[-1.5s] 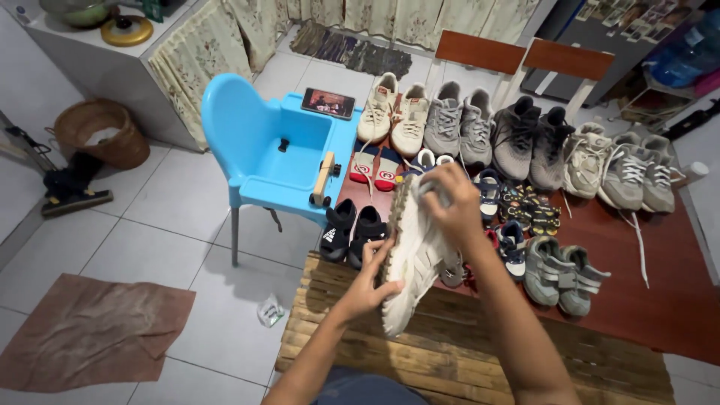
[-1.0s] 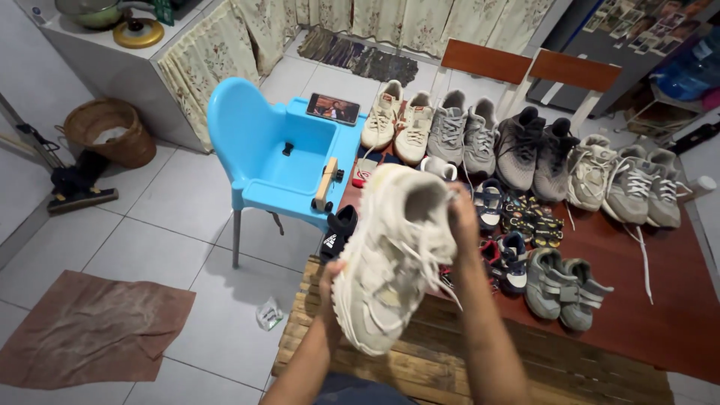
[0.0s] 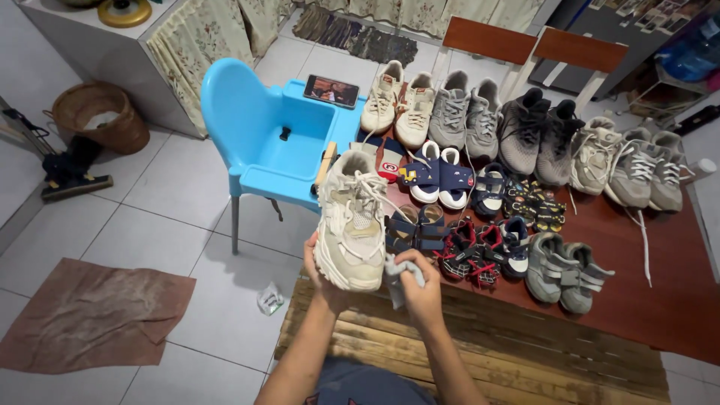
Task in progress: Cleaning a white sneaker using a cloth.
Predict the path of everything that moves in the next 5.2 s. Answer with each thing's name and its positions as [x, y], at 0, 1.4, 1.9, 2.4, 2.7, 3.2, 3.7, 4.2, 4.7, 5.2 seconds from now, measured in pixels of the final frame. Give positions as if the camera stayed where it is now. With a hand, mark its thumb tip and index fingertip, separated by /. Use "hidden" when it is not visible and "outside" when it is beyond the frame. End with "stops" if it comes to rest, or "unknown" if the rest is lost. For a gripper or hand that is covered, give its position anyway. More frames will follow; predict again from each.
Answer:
white chunky sneaker: [352, 223] [394, 250] [377, 236] [409, 259] [421, 264] [356, 213] [349, 216] [315, 213] [326, 222] [345, 231]
small gray cloth: [399, 278] [456, 204] [423, 252] [474, 192] [451, 187] [380, 254] [390, 236] [345, 264] [362, 275] [378, 269]
left hand: [310, 236]/[336, 222] [333, 237]/[362, 229] [332, 229]/[354, 223] [376, 233]/[390, 252] [389, 258]/[400, 260] [336, 221]/[348, 219] [325, 226]/[335, 221] [297, 227]/[307, 219] [283, 233]/[305, 217] [303, 241]/[331, 229]
right hand: [401, 278]/[392, 263] [445, 211]/[443, 196] [416, 254]/[410, 243] [481, 195]/[471, 181] [457, 188]/[442, 176] [362, 275]/[364, 268] [399, 255]/[391, 242] [341, 285]/[322, 281] [360, 300]/[339, 298] [362, 291]/[366, 291]

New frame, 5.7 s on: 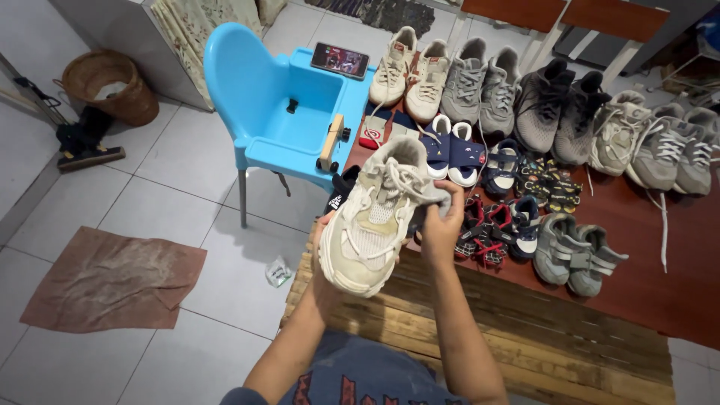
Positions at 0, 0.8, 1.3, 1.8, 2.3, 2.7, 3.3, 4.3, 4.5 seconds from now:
white chunky sneaker: [375, 218] [433, 266] [473, 240] [519, 229] [508, 225] [496, 224] [494, 222] [511, 231] [516, 231]
small gray cloth: [436, 198] [522, 210] [545, 317] [665, 382] [671, 319] [630, 263] [663, 284] stops
left hand: [314, 214]/[345, 206] [380, 227]/[408, 226] [432, 232]/[451, 232] [490, 227]/[508, 223] [485, 236]/[499, 231] [464, 244]/[474, 238] [457, 241]/[461, 243] [513, 239]/[523, 200] [513, 236]/[518, 207]
right hand: [425, 209]/[431, 189] [511, 222]/[514, 203] [541, 316]/[533, 299] [671, 386]/[666, 363] [677, 322]/[679, 304] [619, 271]/[628, 252] [568, 230]/[569, 206] [516, 216]/[510, 200] [531, 221]/[523, 205]

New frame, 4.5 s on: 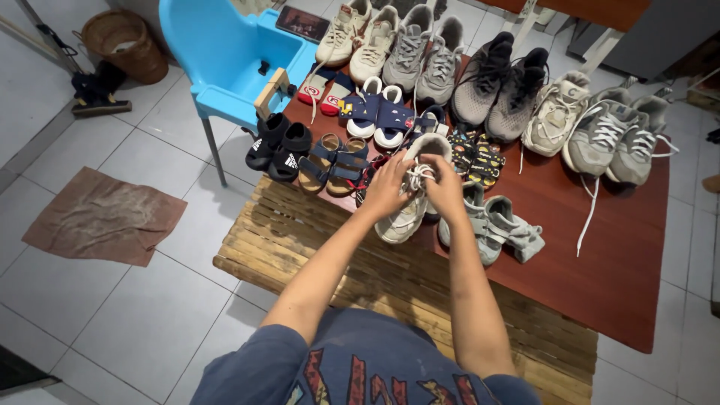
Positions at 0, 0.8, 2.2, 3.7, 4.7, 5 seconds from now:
right hand: [428, 178]/[419, 161] [423, 193]/[431, 184] [441, 186]/[435, 205] [412, 179]/[417, 181] [526, 169]/[525, 169] [564, 178]/[564, 178]

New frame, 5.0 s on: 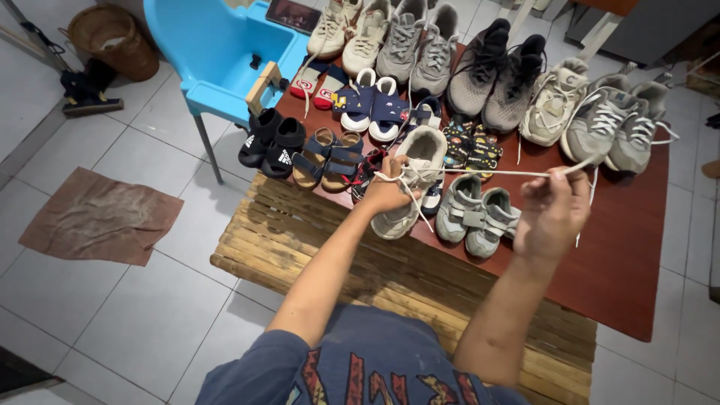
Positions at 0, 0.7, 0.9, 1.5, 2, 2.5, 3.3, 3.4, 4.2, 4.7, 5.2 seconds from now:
white chunky sneaker: [411, 182] [410, 184] [409, 184] [408, 181] [402, 179] [397, 172] [388, 168] [385, 163] stops
left hand: [420, 195]/[406, 164] [421, 195]/[406, 164] [421, 197]/[405, 165] [413, 192]/[408, 162] [410, 191]/[403, 163] [394, 170]/[399, 160] [373, 152]/[378, 146] [360, 140]/[366, 137] [276, 76]/[298, 78] [273, 76]/[295, 84] [275, 83]/[295, 87]
right hand: [563, 170]/[563, 170] [467, 180]/[463, 169] [430, 181]/[430, 169] [411, 186]/[418, 176] [417, 173]/[419, 171] [415, 166]/[417, 164] [421, 173]/[412, 163] [420, 171]/[413, 162] [426, 164]/[423, 162] [470, 163]/[472, 161] [536, 173]/[537, 166]

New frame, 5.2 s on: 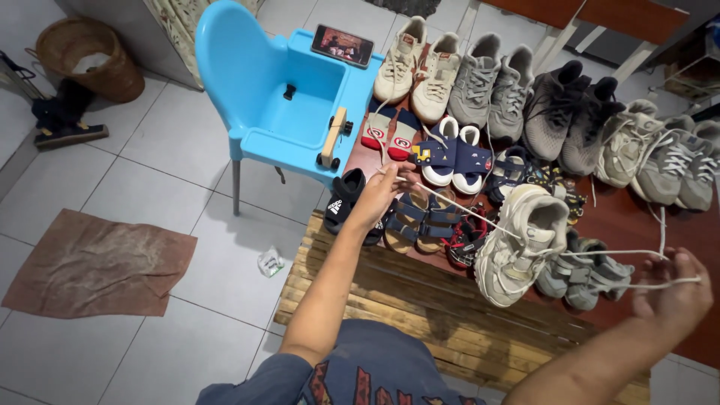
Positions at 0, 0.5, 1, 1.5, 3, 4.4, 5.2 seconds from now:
white chunky sneaker: [520, 244] [523, 245] [524, 245] [529, 244] [535, 242] [573, 340] [609, 341]
left hand: [395, 164]/[414, 167] [390, 164]/[408, 166] [388, 164]/[407, 167] [381, 163]/[400, 165] [515, 296]/[529, 267] [551, 348]/[555, 331] [579, 339]/[586, 325]
right hand: [684, 258]/[684, 251] outside/[710, 255] [683, 247]/[693, 242] [634, 236]/[640, 227] [541, 265]/[551, 256] [661, 326]/[663, 316] [625, 284]/[630, 275]

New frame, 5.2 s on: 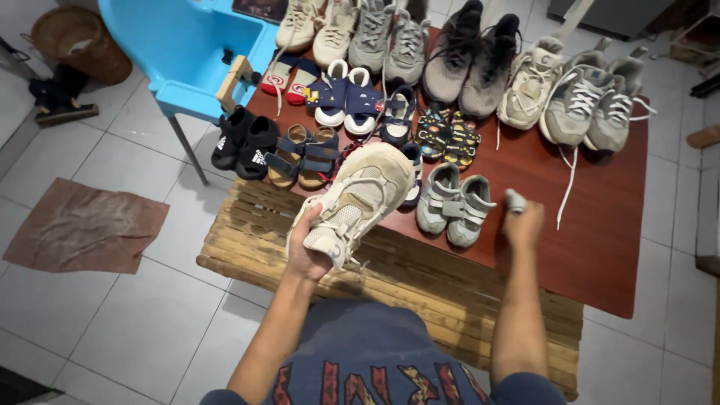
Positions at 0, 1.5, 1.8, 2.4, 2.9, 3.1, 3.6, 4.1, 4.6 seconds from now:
white chunky sneaker: [358, 202] [232, 156] [220, 140] [215, 112] [198, 91] [221, 85] [250, 120] [257, 128] [226, 136]
small gray cloth: [514, 202] [256, 202] [283, 115] [307, 141] [256, 164] [269, 181] [292, 211] [300, 190] [312, 125]
left hand: [314, 193]/[342, 190] [181, 137]/[248, 148] [182, 134]/[228, 119] [180, 113]/[208, 99] [154, 72]/[201, 72] [165, 75]/[216, 82] [224, 106]/[261, 120] [236, 130]/[269, 135] [213, 131]/[242, 136]
right hand: [514, 214]/[519, 205] [258, 205]/[243, 195] [279, 123]/[263, 100] [292, 158]/[298, 131] [238, 177]/[240, 144] [261, 183]/[259, 176] [293, 196]/[291, 190] [296, 184]/[301, 172] [308, 136]/[325, 115]

